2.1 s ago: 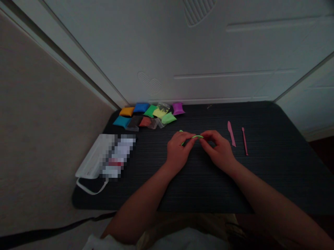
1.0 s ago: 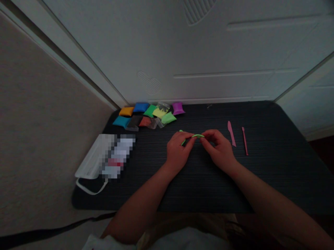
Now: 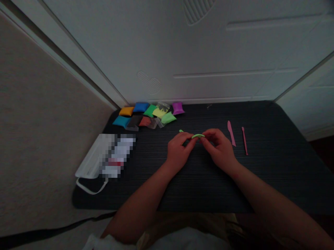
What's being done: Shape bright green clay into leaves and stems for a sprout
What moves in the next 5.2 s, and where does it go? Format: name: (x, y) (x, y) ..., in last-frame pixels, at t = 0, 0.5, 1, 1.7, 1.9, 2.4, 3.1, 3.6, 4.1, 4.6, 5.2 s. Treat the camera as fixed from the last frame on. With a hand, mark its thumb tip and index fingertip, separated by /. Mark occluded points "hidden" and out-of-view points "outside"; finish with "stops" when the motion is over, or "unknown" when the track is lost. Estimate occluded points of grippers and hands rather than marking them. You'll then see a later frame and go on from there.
bright green clay leaf: (198, 135) (198, 134) (181, 128) (191, 144) (192, 143) (197, 136) stops
left hand: (197, 139)/(196, 139) (196, 139)/(196, 129) (180, 129)/(182, 124) (191, 141)/(191, 139) (193, 140)/(192, 138) (193, 137)/(193, 135) (197, 141)/(197, 139) (196, 142)/(198, 138) (197, 141)/(198, 139) (196, 141)/(197, 139) (195, 140)/(195, 138)
right hand: (202, 140)/(203, 135) (203, 137)/(202, 131) (206, 135)/(202, 131) (196, 147)/(192, 139) (195, 147)/(192, 138) (200, 141)/(201, 132) (202, 141)/(200, 138) (202, 141)/(198, 138) (203, 140)/(199, 138) (204, 138)/(201, 136) (204, 139)/(202, 135)

